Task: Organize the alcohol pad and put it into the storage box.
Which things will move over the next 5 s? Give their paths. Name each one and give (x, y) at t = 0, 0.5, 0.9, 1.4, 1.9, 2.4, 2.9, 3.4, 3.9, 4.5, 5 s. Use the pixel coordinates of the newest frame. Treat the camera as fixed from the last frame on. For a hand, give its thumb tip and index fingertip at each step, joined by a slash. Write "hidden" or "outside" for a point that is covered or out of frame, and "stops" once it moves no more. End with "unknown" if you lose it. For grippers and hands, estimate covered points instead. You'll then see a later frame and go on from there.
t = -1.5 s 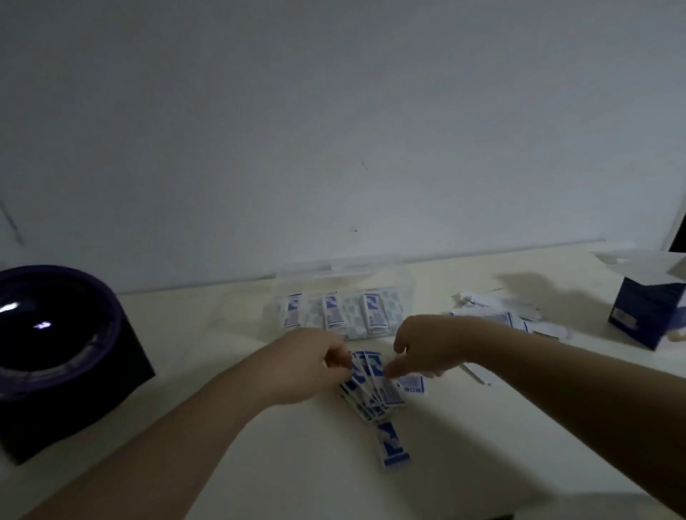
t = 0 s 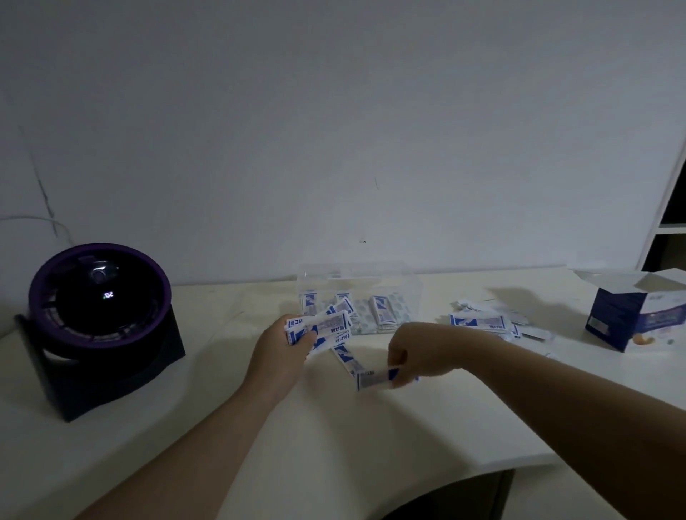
stack of blue-and-white alcohol pad packets: (320, 326) (305, 309) (315, 311) (346, 349) (340, 357) (350, 362) (334, 371) (335, 372) (339, 367) (379, 226) (373, 256)
left hand: (312, 329)/(313, 322) (293, 311)/(293, 306) (301, 315)/(306, 308) (356, 368)/(350, 319) (353, 370)/(353, 319) (360, 370)/(344, 346) (326, 391)/(330, 350) (320, 388)/(324, 366) (335, 365)/(330, 372) (372, 221)/(377, 217) (378, 245)/(370, 244)
right hand: (387, 376)/(394, 373) (350, 372)/(363, 350) (353, 346)/(358, 345) (355, 355)/(375, 296) (363, 357)/(350, 327) (362, 359)/(354, 321) (360, 357)/(342, 338) (355, 358)/(336, 334) (354, 361)/(335, 347) (385, 223)/(371, 215) (406, 237)/(402, 226)

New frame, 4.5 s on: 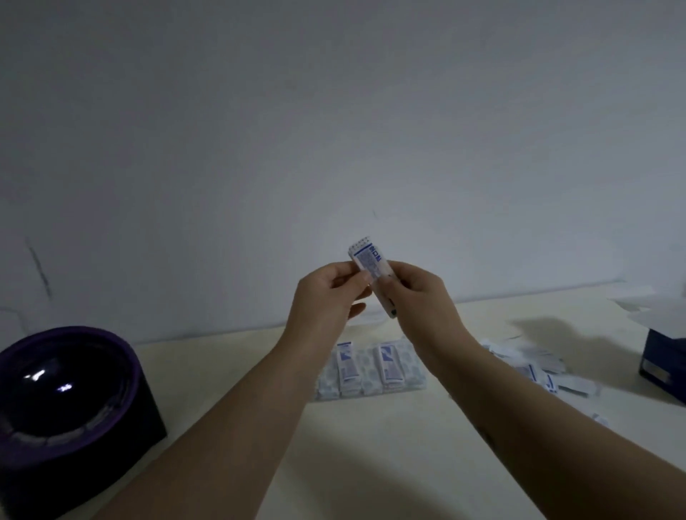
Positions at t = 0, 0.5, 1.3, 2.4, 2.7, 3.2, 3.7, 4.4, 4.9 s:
stack of blue-and-white alcohol pad packets: (374, 274) (378, 296) (389, 355) (394, 359) (394, 361) (390, 350) stops
stack of pale patterned packets: hidden hidden hidden hidden hidden (493, 402) (509, 421) (354, 439) (346, 403)
small bunch of blue-and-white packets: hidden hidden hidden hidden hidden (508, 391) (511, 414) (356, 439) (326, 407)
left hand: (364, 271)/(370, 264) (380, 286)/(371, 285) (389, 343)/(375, 344) (371, 328)/(369, 335) (373, 330)/(370, 337) (381, 305)/(374, 308) (433, 371)/(437, 375) (351, 378)/(384, 423) (340, 412)/(348, 405)
right hand: (378, 273)/(360, 268) (410, 278)/(406, 263) (419, 303)/(411, 296) (401, 330)/(394, 331) (392, 322)/(403, 339) (431, 271)/(434, 289) (488, 423)/(509, 409) (369, 411)/(375, 409) (395, 397)/(391, 398)

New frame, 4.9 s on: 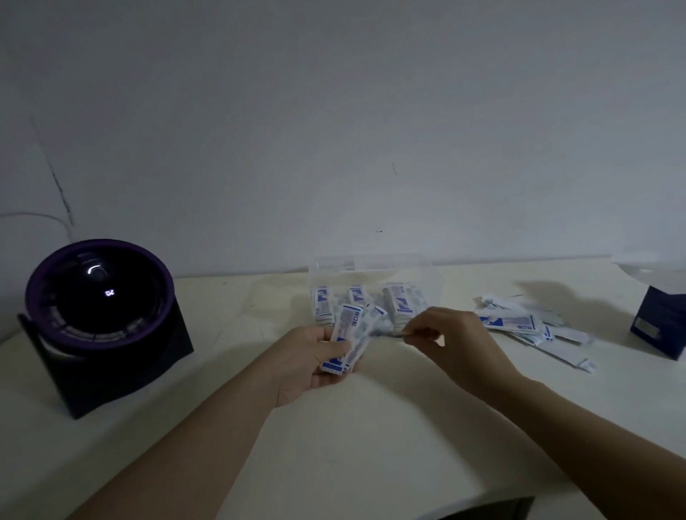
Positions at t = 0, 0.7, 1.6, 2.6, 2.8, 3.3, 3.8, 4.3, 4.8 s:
stack of pale patterned packets: (361, 332) (375, 339) (429, 368) (378, 325) (366, 322) (375, 329) (365, 328) (360, 328) (363, 322)
small bunch of blue-and-white packets: (343, 335) (361, 328) (416, 362) (421, 380) stops
left hand: (354, 343)/(361, 339) (370, 335)/(381, 326) (408, 369)/(384, 330) (375, 321)/(390, 317) (367, 317)/(381, 311) (399, 315)/(405, 309) (384, 324)/(385, 314) (373, 319)/(377, 303) (352, 294)/(391, 301)
right hand: (406, 333)/(402, 333) (385, 330)/(383, 336) (423, 360)/(416, 337) (503, 327)/(502, 322) (522, 310)/(534, 326) (394, 343)/(386, 340) (405, 324)/(396, 324) (418, 315)/(429, 329) (393, 342)/(396, 356)

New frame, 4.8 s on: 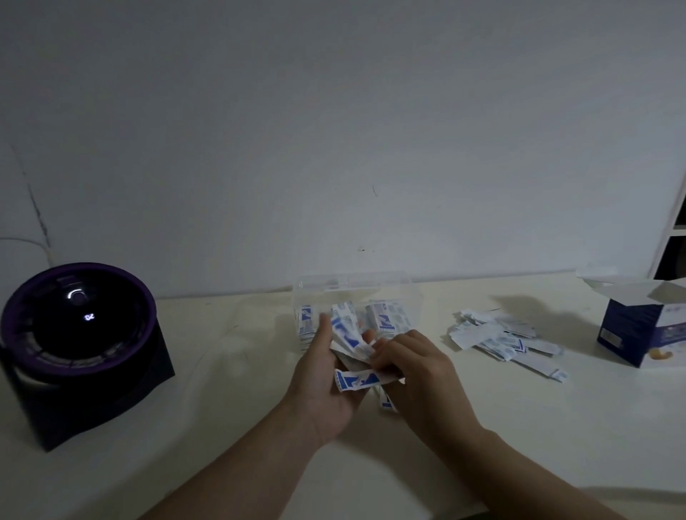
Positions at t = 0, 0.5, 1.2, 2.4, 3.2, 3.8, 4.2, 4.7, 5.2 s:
stack of pale patterned packets: (345, 339) (341, 341) (298, 331) (288, 325) (336, 328) (387, 378) (389, 395) (373, 385) (374, 328)
left hand: (334, 312)/(372, 318) (346, 333)/(363, 331) (304, 324)/(311, 310) (280, 298)/(294, 313) (355, 312)/(372, 313) (421, 378)/(430, 384) (425, 380)/(423, 390) (394, 345)/(415, 347) (393, 338)/(411, 340)
right hand: (374, 357)/(377, 372) (368, 354)/(365, 352) (408, 335)/(398, 345) (393, 342)/(387, 339) (337, 378)/(335, 353) (373, 412)/(376, 309) (389, 336)/(375, 333) (360, 449)/(351, 309) (362, 365)/(362, 279)

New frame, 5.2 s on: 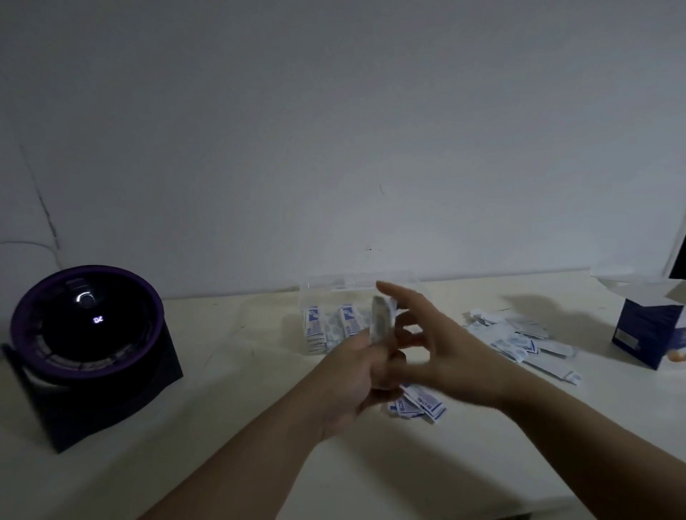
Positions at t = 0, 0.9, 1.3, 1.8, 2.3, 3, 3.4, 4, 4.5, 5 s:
stack of pale patterned packets: (383, 330) (403, 280) (406, 305) (413, 323) stops
stack of pale patterned packets: (495, 336) (495, 336) (495, 336) (495, 336) (495, 336) (506, 346) (472, 328) (428, 337) (408, 340) (403, 340)
left hand: (403, 340)/(420, 341) (392, 269)/(393, 273) (390, 304)/(386, 311) (395, 310)/(387, 319) (402, 281)/(415, 283) (403, 330)/(419, 335) (451, 333)/(453, 334) (408, 312)/(428, 318) (400, 320)/(412, 309) (405, 318)/(416, 316)
right hand: (371, 368)/(371, 280) (404, 255)/(392, 255) (400, 280)/(401, 276) (397, 288)/(396, 288) (494, 341)/(470, 317) (487, 332)/(494, 329) (467, 320)/(453, 327) (428, 341)/(430, 355) (489, 350)/(503, 340) (471, 324)/(471, 336)

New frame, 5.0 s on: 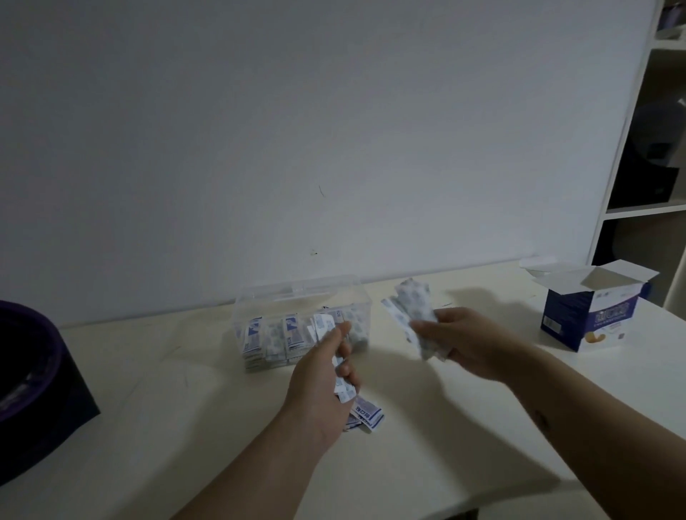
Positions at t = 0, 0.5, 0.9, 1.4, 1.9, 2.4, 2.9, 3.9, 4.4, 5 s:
stack of pale patterned packets: (333, 354) (337, 348) (352, 352) (343, 359) (367, 398) (369, 373) (302, 275) (310, 318) (321, 339) (319, 339)
left hand: (342, 327)/(354, 323) (348, 335)/(351, 348) (349, 339)/(375, 340) (353, 338)/(368, 338) (386, 363)/(401, 365) (396, 364)/(406, 364) (329, 305)/(335, 302) (293, 315)/(289, 326) (293, 320)/(285, 326) (287, 314)/(283, 323)
right hand: (407, 327)/(409, 339) (381, 340)/(361, 346) (370, 351)/(367, 356) (349, 355)/(356, 312) (356, 452)/(321, 328) (354, 439)/(337, 354) (308, 275)/(293, 270) (317, 314)/(313, 313) (314, 309)/(311, 298) (315, 314)/(315, 313)

